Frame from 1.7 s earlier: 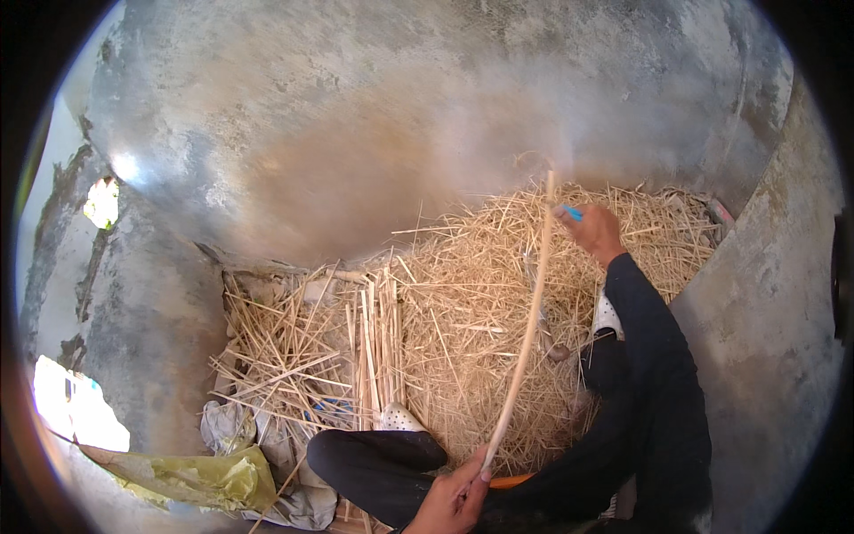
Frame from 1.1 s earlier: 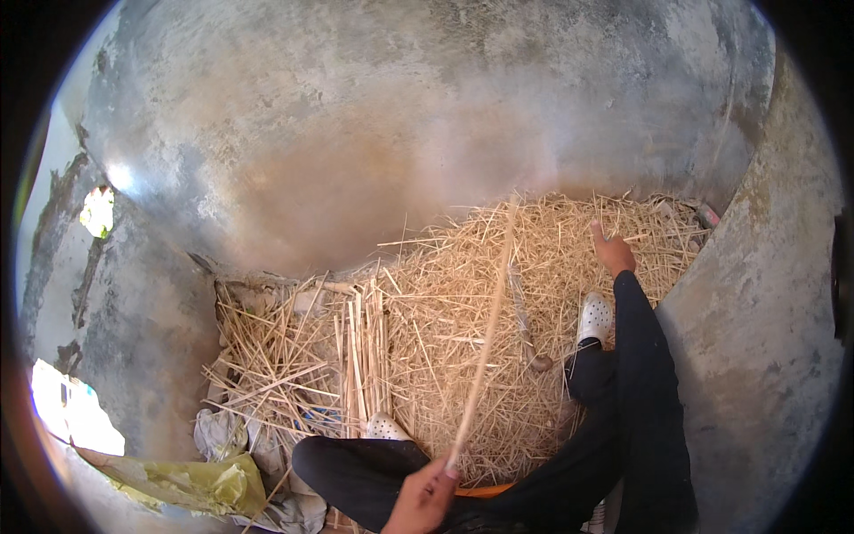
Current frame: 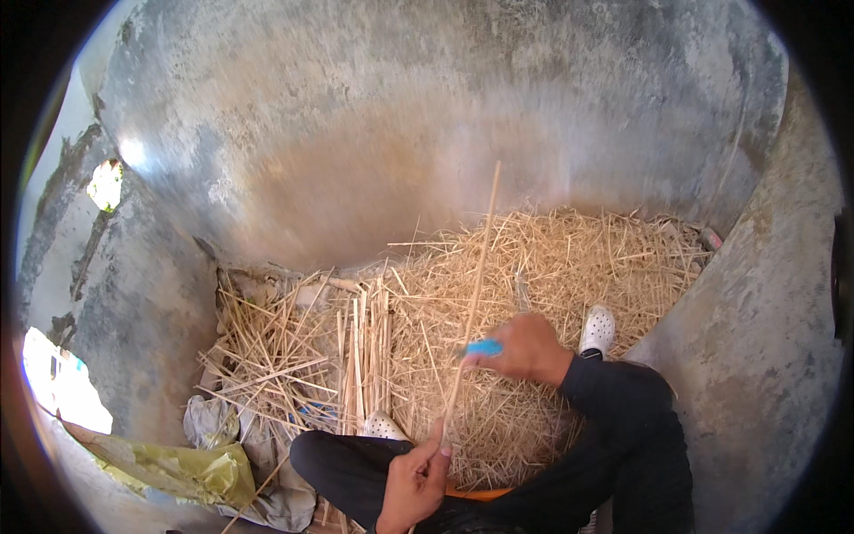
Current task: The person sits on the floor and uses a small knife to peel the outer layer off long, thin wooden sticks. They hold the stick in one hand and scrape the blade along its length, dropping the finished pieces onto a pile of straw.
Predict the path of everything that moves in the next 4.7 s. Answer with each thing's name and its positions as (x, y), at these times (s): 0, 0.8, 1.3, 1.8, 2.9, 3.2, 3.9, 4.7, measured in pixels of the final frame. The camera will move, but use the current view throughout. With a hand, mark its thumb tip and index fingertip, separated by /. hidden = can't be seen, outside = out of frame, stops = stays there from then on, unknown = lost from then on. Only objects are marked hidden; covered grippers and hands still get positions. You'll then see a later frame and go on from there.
long thin wooden strip: (464, 350) (510, 351) (520, 343) (483, 342) (447, 347) (456, 362) (443, 374) (476, 374)
small blue utility knife: (482, 348) (551, 241) (570, 193) (571, 224) (468, 371) (498, 304) (477, 325) (544, 187)
left hand: (450, 450)/(443, 423) (468, 493)/(465, 475) (484, 483)/(482, 464) (453, 464)/(448, 441) (437, 449)/(426, 413) (436, 464)/(428, 428) (431, 470)/(423, 435) (455, 481)/(452, 445)
right hand: (468, 368)/(504, 355) (531, 243)/(565, 264) (556, 188)/(577, 214) (558, 212)/(571, 243) (457, 378)/(497, 360) (478, 323)/(516, 323) (457, 353)/(496, 339) (535, 187)/(563, 201)

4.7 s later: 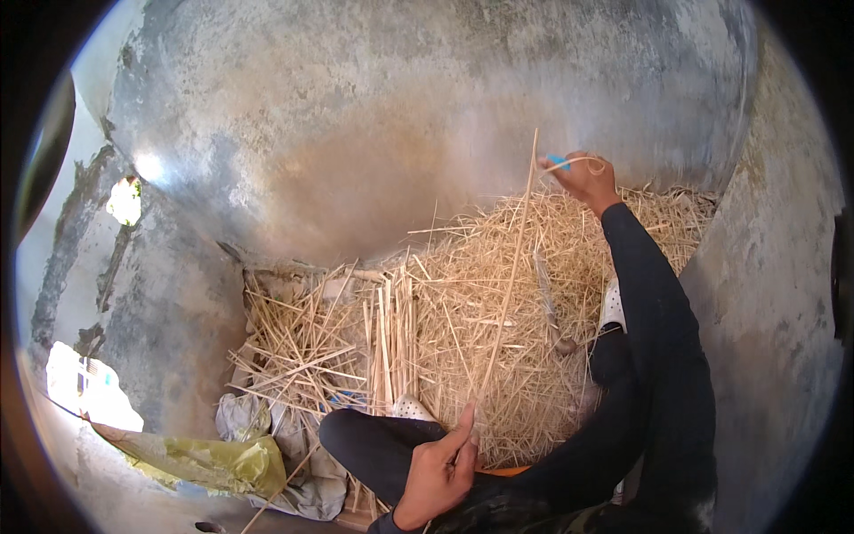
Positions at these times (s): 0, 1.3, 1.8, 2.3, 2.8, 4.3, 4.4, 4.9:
long thin wooden strip: (498, 339) (467, 323) (492, 326) (465, 333) (476, 328) (540, 332) (557, 336) (449, 331)
small blue utility knife: (558, 162) (491, 326) (521, 246) (580, 226) (507, 292) hidden hidden (484, 334)
left hand: (479, 446)/(475, 409) (464, 423)/(455, 389) (482, 442)/(471, 410) (451, 412)/(461, 397) (455, 404)/(473, 392) (494, 451)/(510, 440) (496, 460)/(510, 448) (443, 405)/(447, 385)
right hand: (548, 161)/(578, 174) (477, 349)/(519, 322) (502, 257)/(539, 262) (560, 219)/(588, 245) (487, 316)/(524, 313) (572, 181)/(597, 197) (589, 188)/(612, 206) (474, 341)/(507, 328)

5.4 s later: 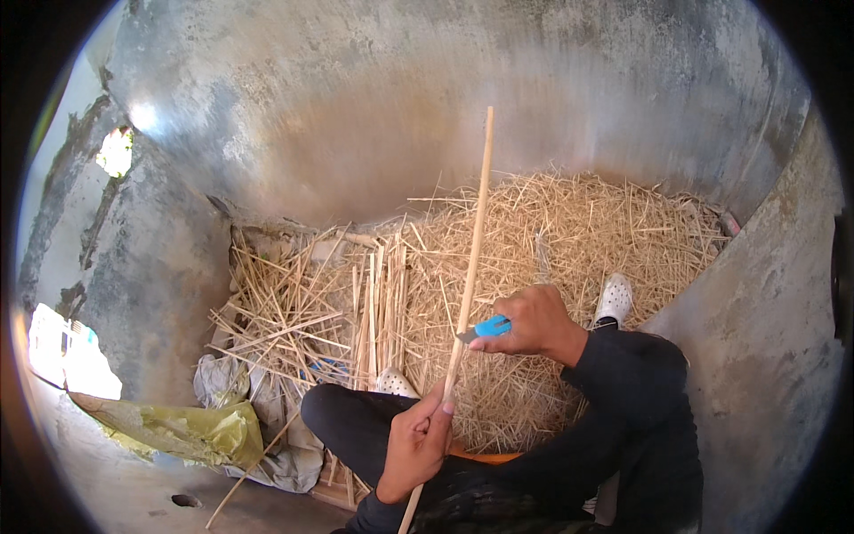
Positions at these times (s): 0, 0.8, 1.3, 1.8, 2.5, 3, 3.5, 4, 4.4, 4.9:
long thin wooden strip: (463, 322) (520, 331) (461, 317) (470, 315) (496, 326) (517, 339) (528, 335) (478, 327) (483, 329) (485, 320)
small blue utility knife: (488, 328) (573, 189) (528, 262) (492, 337) (538, 244) (558, 232) (632, 198) (507, 307) (520, 279) (508, 307)
left hand: (453, 404)/(455, 378) (484, 443)/(488, 417) (447, 400)/(451, 376) (451, 399)/(453, 369) (469, 418)/(470, 385) (484, 439)/(487, 405) (489, 430)/(493, 404) (465, 381)/(473, 368) (470, 392)/(470, 367) (471, 396)/(466, 370)
right hand: (473, 355)/(516, 329) (562, 181)/(587, 208) (517, 264)/(549, 281) (479, 350)/(517, 328) (518, 258)/(554, 272) (546, 225)/(567, 247) (613, 185)/(626, 219) (489, 334)/(526, 317) (499, 307)/(536, 304) (492, 324)/(534, 309)

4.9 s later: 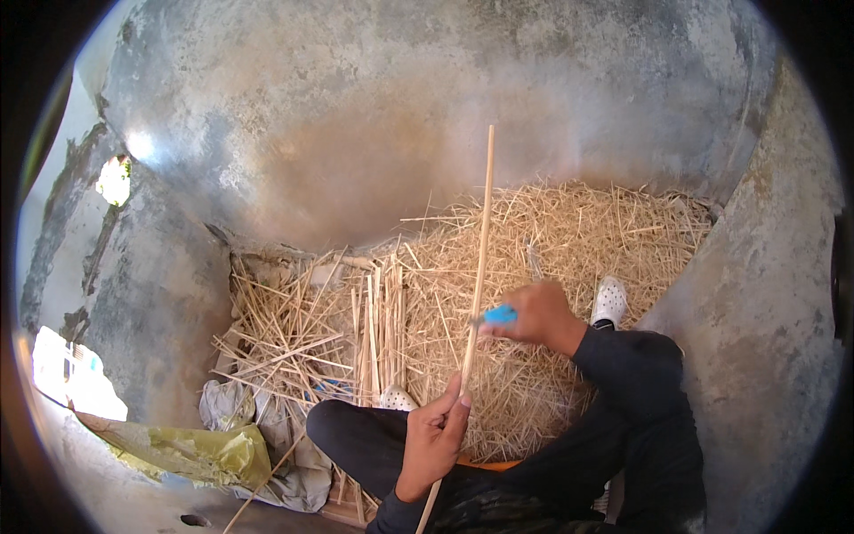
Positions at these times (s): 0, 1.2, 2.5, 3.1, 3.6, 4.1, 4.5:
long thin wooden strip: (474, 330) (452, 320) (495, 337) (525, 336) (461, 326) stops
small blue utility knife: (496, 316) (529, 266) (536, 204) (573, 184) (539, 241) (478, 327) (476, 326)
left hand: (465, 402)/(460, 378) (449, 391)/(447, 367) (485, 423)/(477, 396) (499, 425)/(497, 402) (451, 419)/(453, 400) (450, 419)/(447, 396) (449, 424)/(444, 400)
right hand: (482, 333)/(523, 317) (513, 270)/(542, 281) (522, 204)/(556, 221) (560, 183)/(590, 199) (561, 207)/(583, 241) (465, 344)/(504, 328) (463, 342)/(504, 325)

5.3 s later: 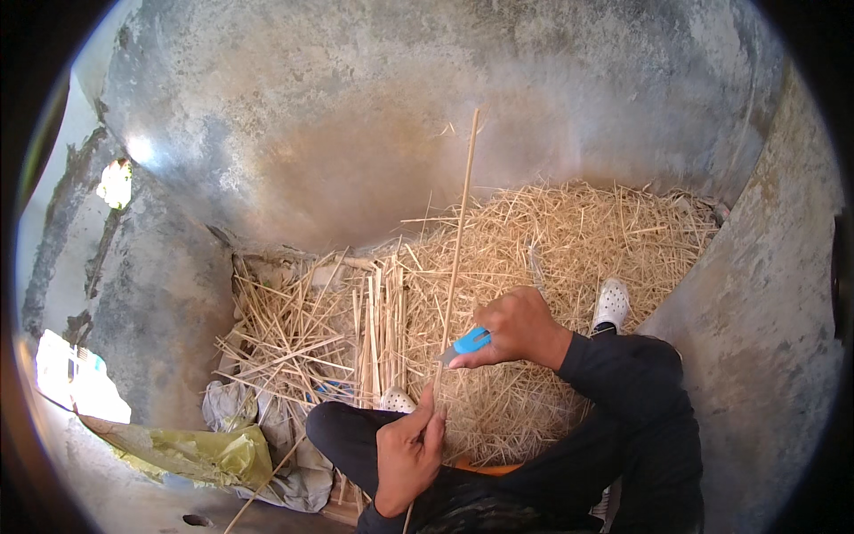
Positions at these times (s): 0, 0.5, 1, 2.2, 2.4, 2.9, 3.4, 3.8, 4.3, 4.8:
long thin wooden strip: (447, 324) (491, 329) (449, 336) (519, 337) (569, 326) (450, 336) (473, 328) (459, 340) (463, 338) (464, 349)
small blue utility knife: (468, 343) (493, 328) (480, 313) (572, 147) (555, 191) (480, 349) (496, 316) (492, 318) (483, 348) (485, 351)
left hand: (439, 415)/(431, 387) (463, 425)/(458, 399) (445, 413)/(433, 388) (480, 447)/(476, 446) (488, 464)/(479, 468) (441, 399)/(451, 382) (454, 414)/(463, 395) (445, 405)/(460, 388) (455, 410)/(461, 388) (457, 425)/(463, 411)
right hand: (458, 369)/(505, 334) (487, 325)/(529, 319) (465, 345)/(507, 330) (544, 151)/(582, 171) (602, 118)/(617, 147) (468, 368)/(508, 345) (474, 332)/(510, 331) (473, 341)/(518, 324) (469, 371)/(506, 350) (468, 364)/(500, 344)

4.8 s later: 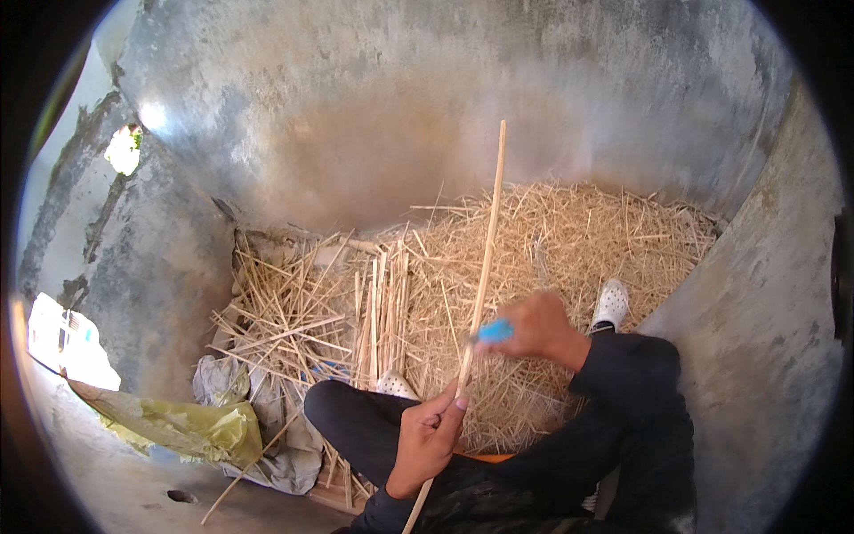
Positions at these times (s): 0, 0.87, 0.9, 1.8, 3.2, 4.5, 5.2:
long thin wooden strip: (475, 327) (463, 323) (468, 324) (473, 330) (469, 320) (458, 319) (468, 326)
small blue utility knife: (492, 332) (493, 348) (487, 354) (486, 344) (487, 337) (481, 346) (491, 318)
left hand: (465, 402)/(470, 390) (453, 376)/(463, 363) (456, 374)/(466, 362) (467, 387)/(468, 368) (448, 386)/(468, 379) (454, 368)/(460, 353) (464, 387)/(467, 369)
right hand: (478, 343)/(506, 327) (490, 339)/(525, 328) (481, 364)/(518, 344) (475, 354)/(508, 338) (473, 356)/(509, 339) (468, 369)/(510, 338) (476, 331)/(512, 318)

